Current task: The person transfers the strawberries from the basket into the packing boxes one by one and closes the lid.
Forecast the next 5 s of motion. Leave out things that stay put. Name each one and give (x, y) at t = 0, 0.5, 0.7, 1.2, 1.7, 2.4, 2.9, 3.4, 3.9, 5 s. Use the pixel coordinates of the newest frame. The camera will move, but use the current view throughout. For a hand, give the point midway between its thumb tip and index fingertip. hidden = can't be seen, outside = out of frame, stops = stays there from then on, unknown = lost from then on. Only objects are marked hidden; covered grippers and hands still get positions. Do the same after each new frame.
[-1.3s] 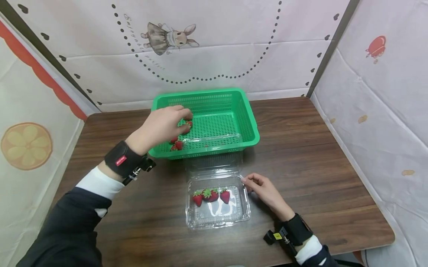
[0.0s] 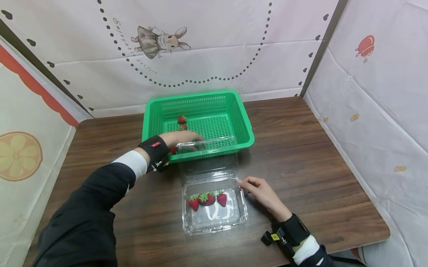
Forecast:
red strawberry: hidden hidden hidden (189, 129) (178, 111) (189, 143) (196, 186) (198, 215) (197, 220) (197, 221)
left hand: (195, 149) (196, 146) (196, 147) (184, 134) (172, 114) (181, 151) (187, 191) (189, 215) (187, 218) (190, 220)

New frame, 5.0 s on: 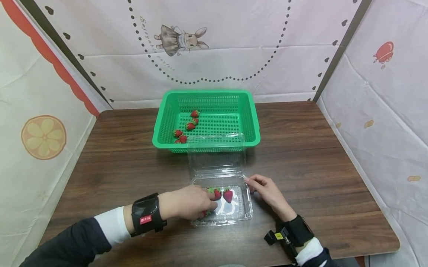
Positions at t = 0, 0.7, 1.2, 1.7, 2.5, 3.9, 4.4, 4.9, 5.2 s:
red strawberry: (183, 139) (183, 139) (183, 139) (183, 139) (183, 139) hidden hidden (187, 132) (184, 126)
left hand: (199, 210) (192, 171) (177, 143) (169, 128) (173, 128) (184, 139) (183, 139) (182, 133) (177, 128)

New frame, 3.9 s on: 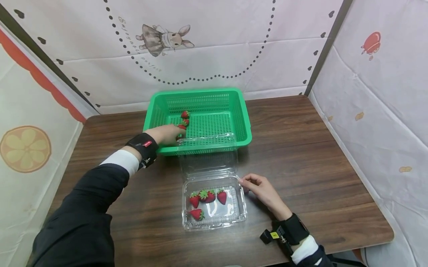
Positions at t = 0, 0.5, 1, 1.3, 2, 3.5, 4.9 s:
red strawberry: hidden hidden (176, 134) (173, 129) (166, 110) (188, 154) (198, 198)
left hand: (175, 141) (174, 142) (171, 135) (166, 130) (160, 114) (181, 158) (192, 200)

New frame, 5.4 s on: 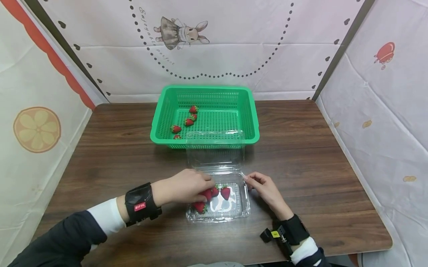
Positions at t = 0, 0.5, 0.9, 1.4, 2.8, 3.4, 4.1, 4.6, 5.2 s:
red strawberry: (207, 195) (206, 200) (220, 210) (216, 207) stops
left hand: (201, 194) (201, 198) (201, 203) (203, 206) (210, 170) (204, 139) (201, 122) (204, 119) (210, 125)

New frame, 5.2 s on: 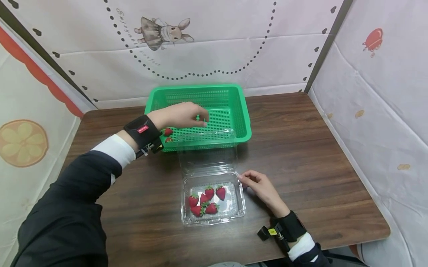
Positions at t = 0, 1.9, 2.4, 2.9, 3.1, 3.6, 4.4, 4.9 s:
red strawberry: hidden hidden hidden hidden hidden (211, 135) (206, 127) (198, 119)
left hand: (199, 126) (208, 139) unknown

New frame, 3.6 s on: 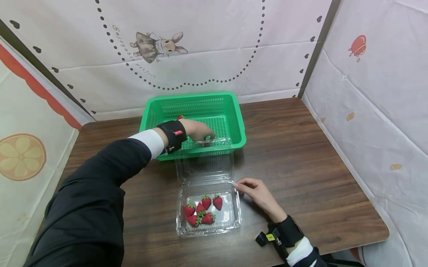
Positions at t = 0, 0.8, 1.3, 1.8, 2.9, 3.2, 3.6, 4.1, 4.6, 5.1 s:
red strawberry: (207, 142) (201, 134) (193, 126) (189, 117) (194, 155) (193, 173) (193, 192) (194, 203) (197, 207) (197, 207)
left hand: (200, 140) (194, 137) (186, 130) (181, 119) (185, 157) (183, 175) (184, 194) (187, 203) stops

